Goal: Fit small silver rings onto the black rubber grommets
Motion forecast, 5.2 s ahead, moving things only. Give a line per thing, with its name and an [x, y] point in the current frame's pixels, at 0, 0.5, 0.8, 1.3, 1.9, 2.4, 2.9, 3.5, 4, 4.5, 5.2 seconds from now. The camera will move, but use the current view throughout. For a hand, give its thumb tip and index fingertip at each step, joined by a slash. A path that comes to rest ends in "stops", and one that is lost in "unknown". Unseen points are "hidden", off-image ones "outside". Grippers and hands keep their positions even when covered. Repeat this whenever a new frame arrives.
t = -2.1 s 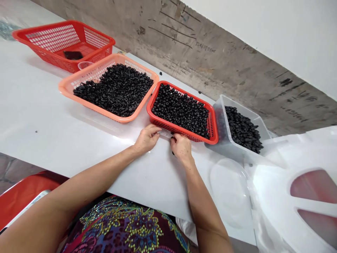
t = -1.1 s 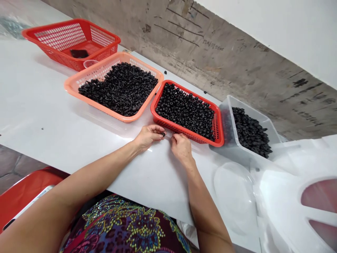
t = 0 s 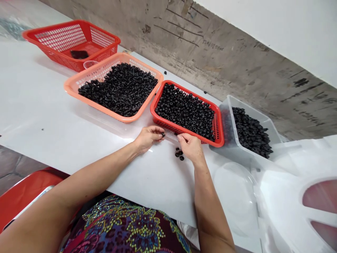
black rubber grommet: [163, 134] [160, 131] [161, 132] [161, 132] [162, 133] [163, 135] [164, 140] stops
left hand: [163, 137]/[164, 132] [160, 134]/[160, 128] [161, 135]/[161, 129] [161, 135]/[161, 129] [162, 136]/[162, 130] [163, 137]/[163, 132] [165, 141]/[166, 136] [166, 143]/[167, 138] [167, 141]/[167, 136] [169, 141]/[169, 137] [165, 143]/[169, 142]
right hand: [178, 136]/[176, 140] [176, 139]/[172, 133] [173, 138]/[170, 137] [180, 139]/[176, 136] [173, 138]/[172, 140] [173, 141]/[170, 140] [172, 141]/[169, 141] [169, 141]/[168, 141] [173, 139]/[170, 138] [171, 140]/[169, 139] [171, 142]/[169, 144]

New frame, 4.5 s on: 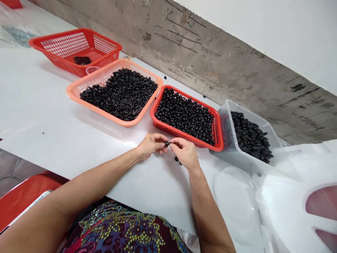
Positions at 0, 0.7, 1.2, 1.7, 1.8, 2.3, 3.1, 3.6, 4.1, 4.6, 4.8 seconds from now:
black rubber grommet: [166, 143] [166, 145] [164, 146] [165, 146] [165, 147] [167, 147] [274, 135] hidden hidden hidden hidden
round black rubber cap: [169, 143] [168, 145] [166, 146] [167, 146] [167, 147] [168, 147] [278, 135] hidden hidden hidden hidden
left hand: [168, 146]/[168, 141] [164, 148]/[168, 147] [163, 147]/[166, 147] [163, 147]/[168, 147] [163, 147]/[169, 148] [169, 151]/[173, 140] [165, 140]/[165, 129] [160, 135]/[161, 129] [161, 137]/[163, 132] [162, 135]/[163, 133] [156, 129]/[156, 128]
right hand: [171, 144]/[168, 144] [170, 147]/[168, 148] [166, 146]/[167, 148] [166, 147]/[169, 146] [167, 148]/[169, 147] [168, 150]/[164, 145] [265, 137]/[261, 126] [202, 152]/[199, 148] [182, 149]/[179, 149] [168, 139]/[165, 138] [167, 142]/[163, 141]

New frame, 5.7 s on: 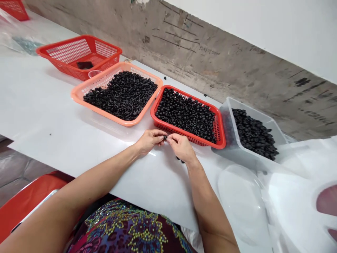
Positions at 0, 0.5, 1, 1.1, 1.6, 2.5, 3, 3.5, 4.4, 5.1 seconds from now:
black rubber grommet: [165, 138] [165, 140] [165, 137] [165, 138] [168, 140] [167, 141] [168, 143] [164, 141] [166, 144] [282, 126]
round black rubber cap: hidden hidden hidden hidden [172, 140] [170, 142] [170, 143] [166, 142] [168, 143] [285, 127]
left hand: [166, 139]/[168, 135] [166, 140]/[168, 137] [164, 138]/[167, 134] [165, 139]/[168, 135] [168, 142]/[169, 138] [169, 144]/[169, 140] [166, 146]/[169, 144] [164, 145]/[168, 144] [169, 150]/[173, 136] [165, 135]/[165, 131]
right hand: [168, 139]/[167, 143] [172, 139]/[174, 146] [180, 150]/[177, 153] [179, 146]/[175, 148] [173, 140]/[172, 138] [172, 143]/[170, 144] [172, 144]/[170, 146] [168, 144]/[167, 147] [167, 146]/[164, 142] [266, 125]/[267, 117]

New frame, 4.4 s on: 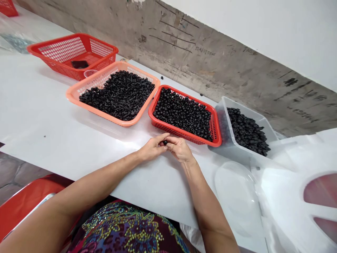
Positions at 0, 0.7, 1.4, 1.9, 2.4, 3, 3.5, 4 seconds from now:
black rubber grommet: [164, 143] [273, 123] hidden hidden hidden hidden hidden hidden
round black rubber cap: [166, 142] [275, 124] hidden hidden hidden hidden hidden hidden
round black rubber cap: [188, 165] [188, 165] [187, 163] [182, 157] hidden hidden hidden hidden
left hand: [167, 148]/[171, 135] [163, 134]/[163, 130] [159, 129]/[158, 127] [153, 137]/[156, 128] [154, 137]/[157, 129] [155, 138]/[160, 129] [161, 139]/[162, 129] [161, 142]/[165, 131]
right hand: [165, 144]/[162, 140] [259, 122]/[260, 115] [184, 165]/[182, 150] [181, 160]/[178, 148] [181, 151]/[179, 146] [186, 148]/[180, 148] [187, 148]/[182, 151] [187, 149]/[183, 151]

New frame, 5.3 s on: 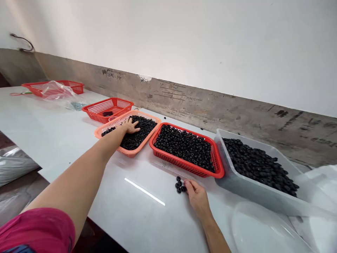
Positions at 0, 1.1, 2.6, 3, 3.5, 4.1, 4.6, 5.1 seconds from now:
handful of black rubber grommets: hidden [138, 116] [155, 160] [150, 166] stops
left hand: [142, 128]/[139, 121] [142, 116]/[141, 120] [160, 166]/[160, 162] [154, 153]/[156, 156] [150, 155]/[152, 152] [150, 148]/[151, 151] [149, 167]/[156, 167] [153, 170]/[158, 171]
right hand: [186, 180]/[183, 183] [185, 182]/[182, 182] [185, 183]/[181, 183] [185, 183]/[181, 183] [185, 183]/[181, 183] [187, 188]/[183, 182] [189, 184]/[186, 180] [189, 187]/[183, 181]

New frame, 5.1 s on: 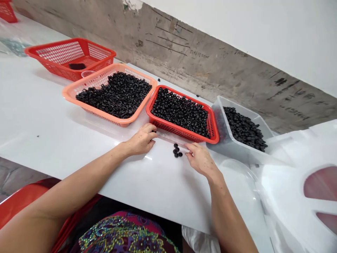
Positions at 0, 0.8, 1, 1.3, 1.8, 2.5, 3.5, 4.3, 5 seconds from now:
black rubber grommet: hidden [166, 147] [157, 131] [155, 126] [155, 127] [156, 128] [163, 143] [165, 149] [166, 173]
small silver ring: hidden hidden hidden hidden hidden hidden [166, 141] [165, 149] [166, 173]
left hand: [153, 140]/[158, 140] [167, 149]/[172, 147] [159, 133]/[160, 132] [156, 127]/[156, 126] [157, 129]/[157, 126] [158, 130]/[156, 126] [165, 144]/[164, 139] [166, 152]/[166, 148] [163, 175]/[169, 172]
right hand: [188, 152]/[181, 147] [168, 147]/[166, 151] [168, 139]/[165, 137] [166, 137]/[160, 130] [165, 144]/[158, 142] [161, 134]/[157, 136] [167, 140]/[167, 141] [169, 141]/[169, 143] [163, 135]/[159, 133]

